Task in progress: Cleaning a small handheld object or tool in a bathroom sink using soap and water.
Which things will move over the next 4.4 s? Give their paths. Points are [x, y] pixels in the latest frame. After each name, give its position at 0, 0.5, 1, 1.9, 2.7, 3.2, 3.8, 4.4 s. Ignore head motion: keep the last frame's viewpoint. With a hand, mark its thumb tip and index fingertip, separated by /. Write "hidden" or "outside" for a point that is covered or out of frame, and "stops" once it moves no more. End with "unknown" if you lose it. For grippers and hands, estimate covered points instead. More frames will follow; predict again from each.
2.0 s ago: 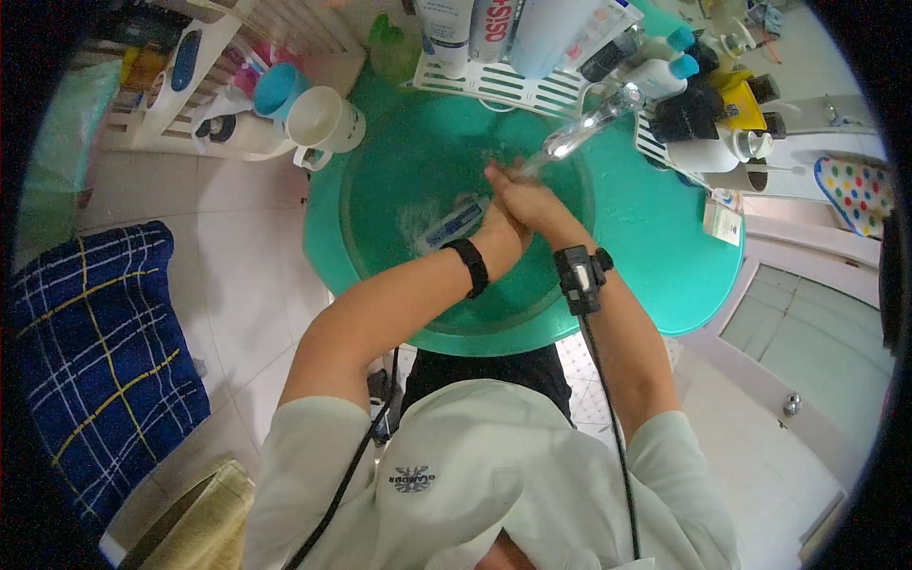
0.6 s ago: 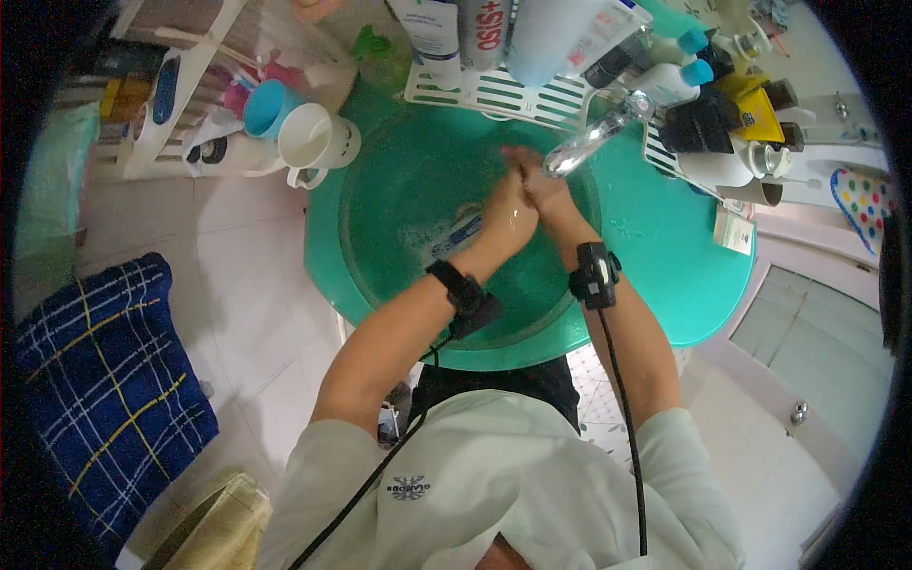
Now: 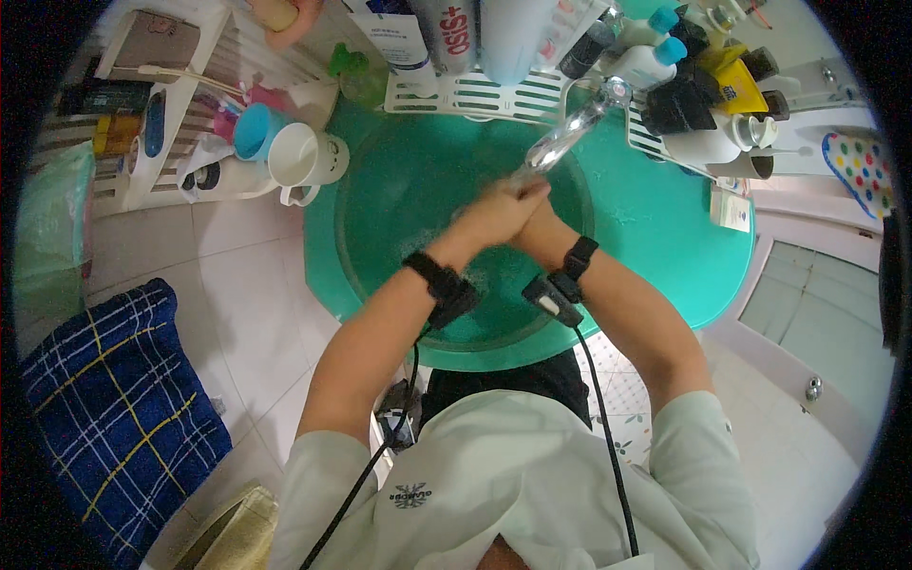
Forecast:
left hand: [543, 190]/[534, 179] [532, 188]/[529, 182] [494, 165]/[515, 167] [493, 177]/[488, 188] [463, 210]/[475, 210] [465, 236]/[493, 230] [349, 220]/[475, 186] unknown
right hand: [491, 211]/[482, 199] [490, 209]/[484, 199] [493, 147]/[500, 158] [494, 217]/[496, 192] [514, 214]/[509, 219] [518, 233]/[500, 227] [439, 313]/[415, 287] [448, 331]/[416, 321]

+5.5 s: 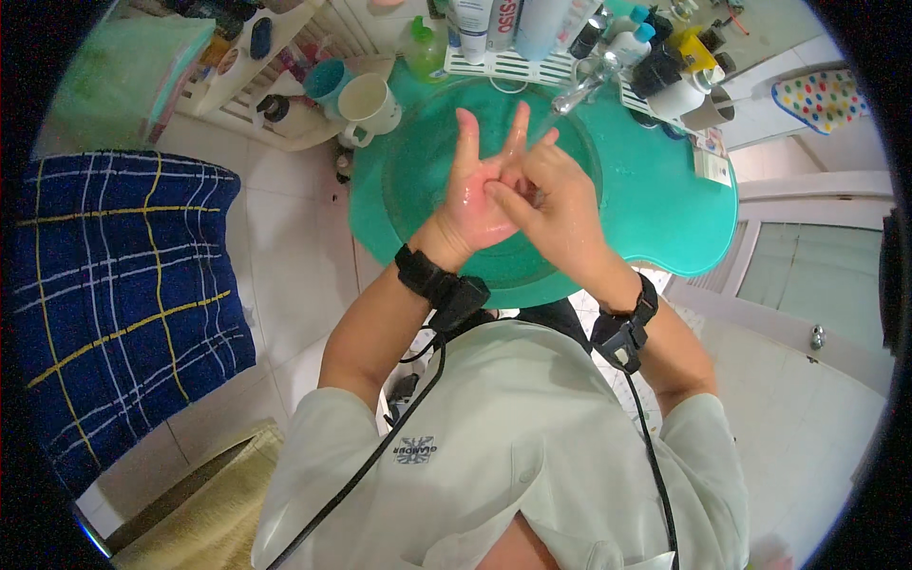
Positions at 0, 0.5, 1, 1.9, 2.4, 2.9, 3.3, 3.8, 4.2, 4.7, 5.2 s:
right hand: [497, 194]/[517, 186] [502, 184]/[523, 179] [498, 186]/[521, 179] [509, 188]/[517, 173] [509, 190]/[509, 172] [511, 182]/[516, 169] [517, 180]/[522, 169] [518, 184]/[518, 170] [513, 181]/[516, 166] [530, 161]/[536, 154] [559, 144]/[547, 152]

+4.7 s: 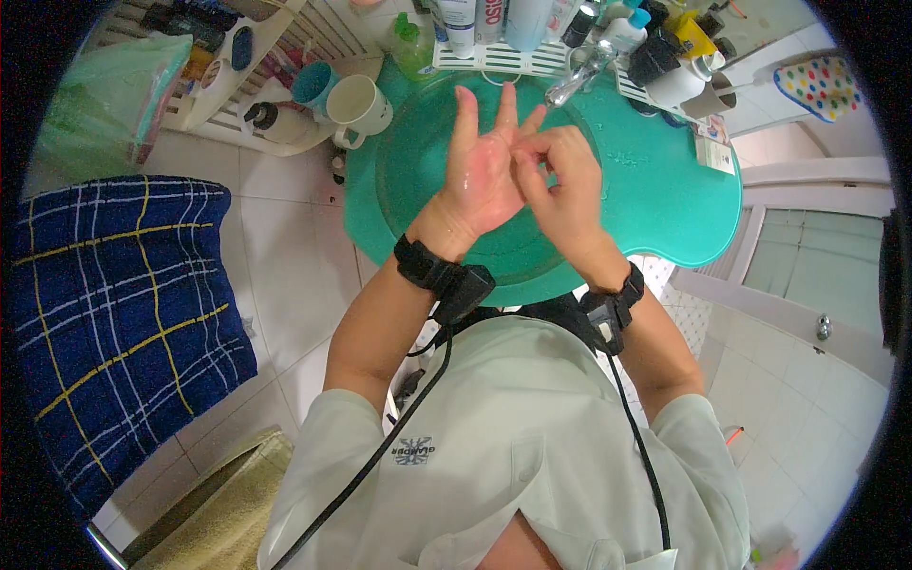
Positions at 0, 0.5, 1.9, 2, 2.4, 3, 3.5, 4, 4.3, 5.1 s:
right hand: [521, 159]/[527, 152] [550, 141]/[538, 149] [553, 144]/[538, 148] [552, 144]/[538, 148] [551, 143]/[537, 148] [542, 142]/[530, 144] [552, 138]/[538, 145] [588, 164]/[570, 173] [595, 172]/[574, 181] [578, 160]/[556, 169]

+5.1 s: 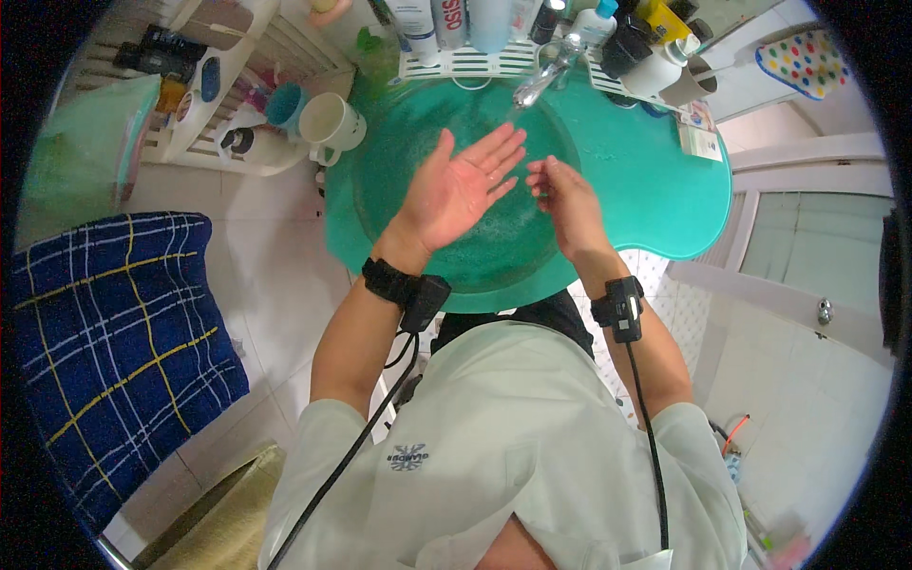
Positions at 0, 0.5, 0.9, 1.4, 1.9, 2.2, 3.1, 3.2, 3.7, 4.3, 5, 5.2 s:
left hand: [446, 125]/[511, 128] [435, 136]/[503, 133] [466, 158]/[488, 151] [506, 179]/[526, 162] [469, 152]/[514, 172] [469, 168]/[489, 165] [497, 209]/[494, 236] [499, 216]/[492, 242] [501, 222]/[497, 243] [505, 233]/[501, 256] [519, 236]/[508, 249] [517, 231]/[509, 252]
right hand: [552, 159]/[531, 170] [537, 156]/[523, 162] [537, 156]/[520, 165] [530, 160]/[512, 184] [493, 176]/[476, 184] [512, 164]/[503, 198] [500, 212]/[508, 228] [500, 219]/[511, 225] [505, 224]/[512, 234] [507, 238]/[514, 251] [523, 227]/[521, 256] [522, 227]/[519, 257]

